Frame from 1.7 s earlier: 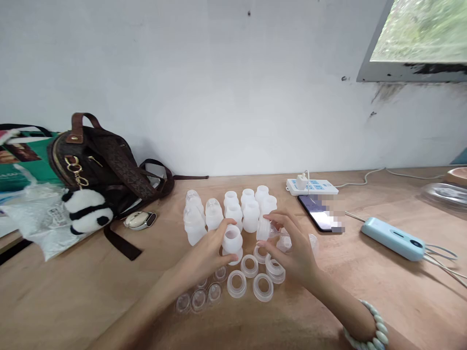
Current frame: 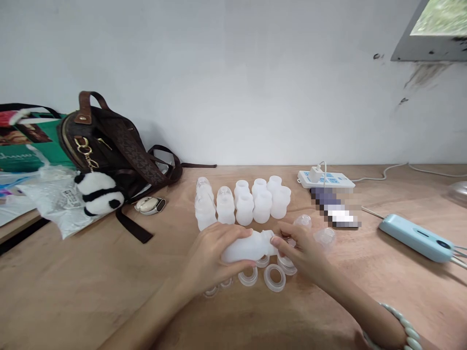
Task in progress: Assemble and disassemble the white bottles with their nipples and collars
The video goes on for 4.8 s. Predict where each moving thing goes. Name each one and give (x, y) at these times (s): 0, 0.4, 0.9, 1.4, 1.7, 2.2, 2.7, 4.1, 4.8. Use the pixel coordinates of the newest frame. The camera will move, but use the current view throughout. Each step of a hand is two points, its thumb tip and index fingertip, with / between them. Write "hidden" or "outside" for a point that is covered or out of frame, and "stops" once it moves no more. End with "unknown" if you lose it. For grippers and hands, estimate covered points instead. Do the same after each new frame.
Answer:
white plastic bottle: (242, 249) (244, 246) (246, 254) (256, 254) (255, 253) (239, 238) (241, 247) (236, 226) (222, 187)
translucent collar with nipple: (269, 243) (270, 242) (274, 247) (276, 250) (277, 249) (263, 229) (269, 237) (246, 211) (222, 182)
clear dome cap: hidden hidden hidden hidden hidden hidden (283, 233) (249, 207) (222, 178)
left hand: (256, 263)/(252, 236) (255, 261)/(250, 233) (257, 267)/(253, 237) (251, 268)/(262, 250) (251, 268)/(257, 251) (245, 245)/(244, 228) (258, 257)/(248, 233) (197, 220)/(195, 202) (181, 216)/(183, 203)
right hand: (266, 235)/(276, 252) (270, 244)/(265, 219) (279, 229)/(267, 233) (265, 242)/(276, 253) (270, 236)/(279, 257) (304, 212)/(309, 219) (286, 232)/(274, 226) (238, 226)/(245, 200) (214, 209)/(226, 188)

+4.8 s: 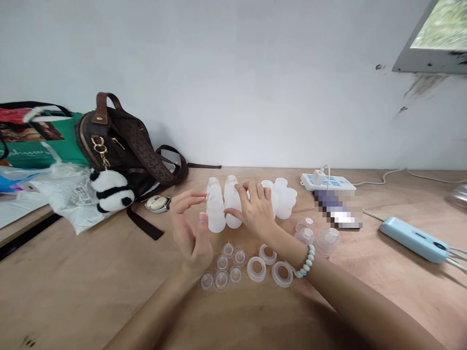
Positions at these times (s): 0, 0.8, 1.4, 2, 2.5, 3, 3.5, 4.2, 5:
translucent collar ring: (268, 254) (268, 254) (268, 238) (278, 236) (270, 232) (268, 235) (269, 240) (273, 240) (283, 211)
clear silicone nipple: (207, 281) (207, 281) (203, 272) (265, 234) (272, 232) (278, 235) (279, 241) (285, 242) (291, 213)
left hand: (203, 212)/(204, 200) (212, 255)/(213, 243) (197, 275)/(199, 268) (278, 245)/(268, 230) (273, 241)/(265, 226) (276, 245)/(267, 222) (280, 252)/(269, 234) (284, 252)/(273, 232) (254, 228)/(251, 212)
right hand: (224, 208)/(236, 188) (273, 236)/(269, 237) (267, 243)/(262, 234) (282, 247)/(279, 224) (270, 239)/(271, 224) (277, 234)/(277, 237) (280, 233)/(281, 241) (269, 258)/(267, 227) (269, 225)/(272, 217)

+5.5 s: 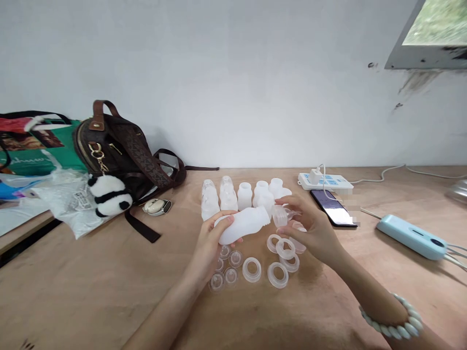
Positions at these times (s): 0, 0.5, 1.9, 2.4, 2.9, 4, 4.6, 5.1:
white plastic bottle: (243, 225) (243, 232) (247, 233) (247, 234) (241, 228) (242, 234) (264, 224) (244, 208)
translucent collar ring: (279, 216) (273, 229) (273, 231) (274, 233) (270, 221) (272, 229) (279, 207) (245, 194)
clear silicone nipple: (287, 216) (281, 231) (283, 231) (283, 233) (281, 217) (285, 228) (287, 199) (266, 195)
clear dome cap: hidden hidden hidden hidden hidden (288, 228) (287, 198) (245, 189)
left hand: (237, 215)/(240, 218) (236, 216)/(241, 221) (246, 221)/(246, 223) (248, 227)/(247, 226) (237, 226)/(238, 220) (235, 224)/(239, 226) (222, 223)/(225, 207) (203, 225)/(206, 213)
right hand: (277, 225)/(277, 205) (277, 234)/(266, 225) (275, 242)/(273, 207) (271, 232)/(272, 230) (292, 210)/(282, 209) (283, 236)/(277, 219) (284, 205)/(280, 201) (243, 195)/(243, 189)

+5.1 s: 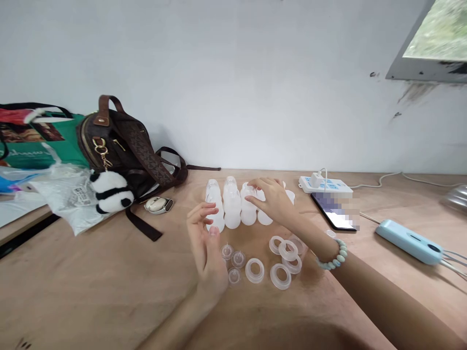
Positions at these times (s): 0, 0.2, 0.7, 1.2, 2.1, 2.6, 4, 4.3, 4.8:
clear silicone nipple: (272, 196) (265, 194) (252, 191) stops
translucent collar ring: (288, 250) (288, 250) (288, 250) (287, 241) (267, 241) (266, 245) (264, 255) (284, 235) (288, 249)
clear silicone nipple: (227, 251) (227, 251) (227, 251) (226, 249) (267, 242) (272, 246) (277, 257) (294, 238) (289, 246)
left hand: (212, 223)/(215, 212) (211, 221)/(212, 210) (219, 240)/(228, 237) (225, 248)/(232, 247) (268, 246)/(262, 231) (271, 259)/(271, 238) (275, 270)/(268, 261) (256, 241)/(257, 229) (240, 228)/(250, 226)
right hand: (247, 196)/(247, 190) (248, 195)/(250, 190) (289, 236)/(284, 230) (289, 247)/(286, 244) (266, 251)/(255, 231) (272, 244)/(283, 264) (264, 269)/(260, 252) (286, 244)/(274, 231) (279, 192)/(271, 195)

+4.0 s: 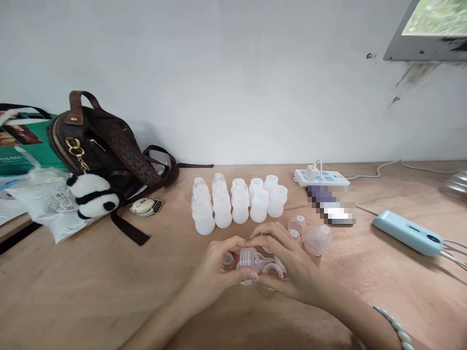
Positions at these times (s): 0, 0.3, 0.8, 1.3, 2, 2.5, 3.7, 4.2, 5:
white plastic bottle: (238, 185) (238, 185) (238, 185) (238, 175) (217, 221) (232, 232) (239, 243) (237, 250) (222, 229)
translucent collar ring: (248, 260) (272, 236) (276, 251) (276, 251) (279, 250) (270, 227) (271, 240) (270, 242) (251, 217)
clear silicone nipple: (262, 262) (283, 238) (277, 248) (277, 248) (281, 247) (282, 227) (281, 240) (280, 239) (263, 212)
left hand: (262, 274)/(256, 264) (241, 244)/(245, 229) (224, 230)/(236, 227) (212, 225)/(223, 227) (217, 225)/(212, 214) (225, 229)/(223, 226) (237, 243)/(233, 233) (238, 256)/(233, 238) (217, 227)/(213, 223)
right hand: (251, 273)/(247, 255) (277, 244)/(264, 230) (269, 188)/(261, 192) (245, 167)/(244, 168) (278, 255)/(275, 237) (269, 237)/(264, 216) (269, 224)/(264, 217) (264, 239)/(268, 239) (290, 218)/(293, 216)

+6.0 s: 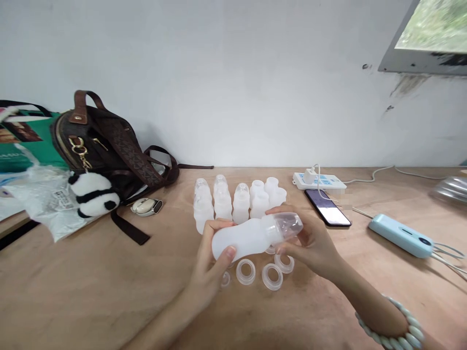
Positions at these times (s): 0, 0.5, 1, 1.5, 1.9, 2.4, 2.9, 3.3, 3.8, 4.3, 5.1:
white plastic bottle: (241, 239) (250, 223) (237, 185) stops
translucent collar ring: (271, 229) (258, 212) (237, 180) stops
clear silicone nipple: (287, 227) (261, 206) (237, 177) stops
clear dome cap: (289, 226) (262, 206) (237, 177) stops
translucent collar ring: (271, 248) (271, 248) (271, 248) (271, 248) (270, 245) (270, 247) (255, 245) (255, 249) (255, 267) (249, 277) (251, 260)
clear silicone nipple: (211, 267) (211, 267) (211, 267) (211, 267) (210, 266) (248, 237) (257, 246) (261, 250) (263, 268) (260, 277) (264, 257)
left hand: (232, 240)/(231, 230) (195, 225)/(204, 211) (183, 227)/(193, 212) (204, 221)/(212, 221) (207, 273)/(214, 270) (256, 243)/(252, 230) (260, 251)/(257, 238) (262, 259)/(261, 241) (264, 287)/(254, 271) (252, 304)/(235, 279) (268, 281)/(254, 260)
right hand: (271, 243)/(269, 220) (254, 222)/(264, 218) (241, 205)/(249, 199) (264, 209)/(262, 206) (270, 249)/(266, 245) (271, 257)/(266, 236) (258, 261)/(259, 237) (264, 247)/(277, 266) (261, 261)/(282, 282) (262, 275)/(289, 287) (259, 254)/(264, 264)

